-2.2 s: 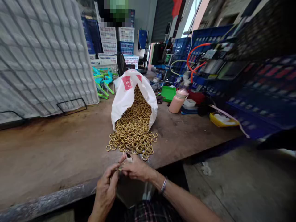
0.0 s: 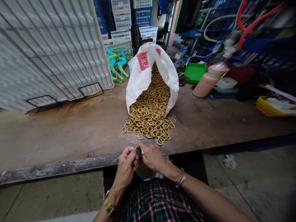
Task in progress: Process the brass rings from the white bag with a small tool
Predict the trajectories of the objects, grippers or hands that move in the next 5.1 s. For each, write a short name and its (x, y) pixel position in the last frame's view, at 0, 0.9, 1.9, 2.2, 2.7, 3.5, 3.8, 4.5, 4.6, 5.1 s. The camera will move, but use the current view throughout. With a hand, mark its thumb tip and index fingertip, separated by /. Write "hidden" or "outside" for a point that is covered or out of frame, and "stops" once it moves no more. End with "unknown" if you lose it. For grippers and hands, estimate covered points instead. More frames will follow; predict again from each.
small knife with dark blade: (141, 151) (140, 153) (144, 150) (143, 149) (143, 147) (137, 153) (137, 153) (139, 142) (140, 142) (145, 141)
brass ring: (138, 149) (137, 149) (135, 150) (134, 153) (136, 151) (133, 150) (132, 151) hidden hidden hidden
handful of brass rings: hidden hidden hidden hidden hidden hidden hidden (126, 163) (125, 162) (130, 159)
left hand: (135, 149)/(135, 154) (135, 150)/(135, 156) (134, 152)/(135, 156) (134, 154)/(137, 157) (135, 154)/(137, 157) (133, 152)/(134, 156) (131, 152)/(133, 158) (128, 153)/(129, 152) (128, 151)/(129, 151) (133, 146)/(134, 145)
right hand: (145, 153)/(139, 150) (143, 152)/(139, 150) (138, 149)/(132, 148) (134, 149)/(133, 152) (136, 147)/(137, 153) (140, 153)/(137, 151) (141, 153)/(137, 149) (146, 142)/(142, 139) (146, 143)/(142, 139) (137, 145)/(139, 147)

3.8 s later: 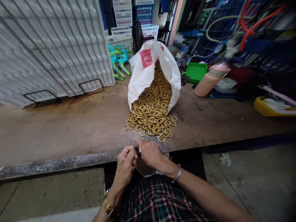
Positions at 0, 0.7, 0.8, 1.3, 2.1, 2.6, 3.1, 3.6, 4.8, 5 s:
small knife with dark blade: (138, 149) (141, 139) (142, 139) (148, 138) (146, 140) (147, 141) (140, 148) (137, 134) (142, 143) (143, 142)
handful of brass rings: hidden (128, 159) (128, 158) (133, 155) (133, 159) (134, 161) (132, 161) (130, 161) hidden hidden
left hand: (134, 148)/(135, 154) (131, 149)/(131, 148) (130, 147)/(131, 147) (136, 142)/(136, 142) (138, 145)/(139, 150) (137, 147)/(137, 151) (136, 147)/(137, 152) (132, 149)/(133, 153) (133, 145)/(134, 147) (135, 146)/(136, 150)
right hand: (142, 149)/(139, 146) (147, 139)/(143, 136) (148, 140)/(143, 136) (140, 141)/(141, 143) (140, 141)/(141, 145) (142, 141)/(139, 144) (145, 150)/(139, 148) (142, 135)/(139, 131) (137, 143)/(137, 144) (137, 142)/(139, 145)

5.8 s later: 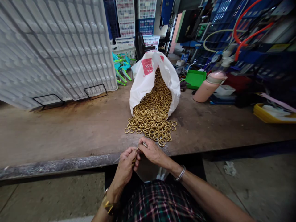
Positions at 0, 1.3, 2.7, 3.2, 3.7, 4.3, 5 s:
small knife with dark blade: (145, 144) (140, 153) (155, 132) (157, 135) (152, 143) (150, 142) (144, 151)
brass ring: hidden hidden hidden (151, 132) (143, 144) (143, 148) (141, 147)
left hand: (137, 149)/(139, 153) (136, 152)/(137, 158) (150, 166)/(152, 167) (145, 147)/(146, 143) (144, 147)/(145, 148) (143, 147)/(143, 152) (140, 149)/(141, 154)
right hand: (141, 146)/(140, 148) (143, 154)/(139, 150) (154, 133)/(151, 129) (152, 134)/(148, 131) (144, 143)/(144, 145) (144, 144)/(144, 148) (146, 152)/(142, 152)

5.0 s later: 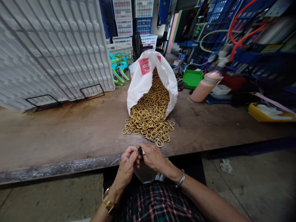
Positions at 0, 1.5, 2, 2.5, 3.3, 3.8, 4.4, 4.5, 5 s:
small knife with dark blade: (142, 152) (125, 140) (137, 136) (147, 138) (149, 145) (147, 146) (148, 146) (149, 146) (142, 156)
brass ring: hidden hidden hidden (138, 141) (141, 150) stops
right hand: (144, 153)/(140, 153) (129, 140)/(128, 137) (133, 138)/(131, 139) (139, 142)/(142, 144) (142, 145)/(142, 150) (140, 147)/(141, 152) (142, 148)/(143, 154) (142, 148)/(142, 153) (146, 157)/(140, 156)

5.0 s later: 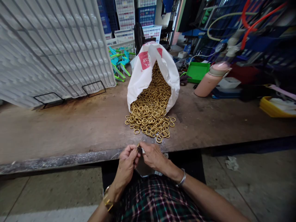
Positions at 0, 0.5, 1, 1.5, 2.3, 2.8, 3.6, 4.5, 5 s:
small knife with dark blade: (142, 150) (139, 151) (137, 134) (139, 137) (142, 141) (143, 143) (135, 146) (140, 134) (140, 141)
small bunch of brass rings: hidden hidden (127, 162) (125, 156) hidden hidden hidden (126, 153) hidden
brass ring: hidden hidden hidden (135, 137) (135, 145) (135, 144) (132, 145) hidden hidden
brass ring: hidden hidden hidden hidden hidden hidden hidden (134, 135) (133, 144)
left hand: (137, 147)/(138, 152) (137, 149)/(136, 154) (129, 149)/(131, 154) (126, 146)/(127, 147) (134, 144)/(135, 150) (133, 145)/(133, 150) (133, 147)/(133, 155) (127, 143)/(126, 145) (132, 143)/(133, 146)
right hand: (145, 152)/(140, 151) (143, 152)/(140, 149) (143, 135)/(139, 131) (140, 138)/(136, 135) (136, 141)/(137, 144) (140, 143)/(135, 143) (140, 147)/(137, 144) (137, 134)/(134, 133) (134, 141)/(136, 142)

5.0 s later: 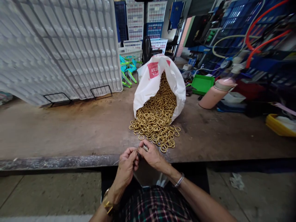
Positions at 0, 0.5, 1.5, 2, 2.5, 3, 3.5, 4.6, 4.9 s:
small knife with dark blade: (145, 148) (146, 146) (140, 154) (138, 150) (139, 142) (145, 147) (145, 145) (145, 145) (140, 151)
left hand: (137, 150)/(137, 153) (139, 151)/(140, 156) (137, 151)/(136, 156) (135, 155)/(135, 161) (133, 154)/(132, 152) (135, 149)/(135, 147) (137, 150)/(138, 153) (134, 150)/(134, 154) (133, 150)/(133, 154)
right hand: (139, 148)/(140, 149) (140, 146)/(141, 150) (143, 155)/(140, 154) (144, 152)/(140, 149) (144, 142)/(142, 139) (139, 147)/(139, 151) (138, 145)/(139, 150) (139, 146)/(138, 150) (141, 154)/(137, 153)

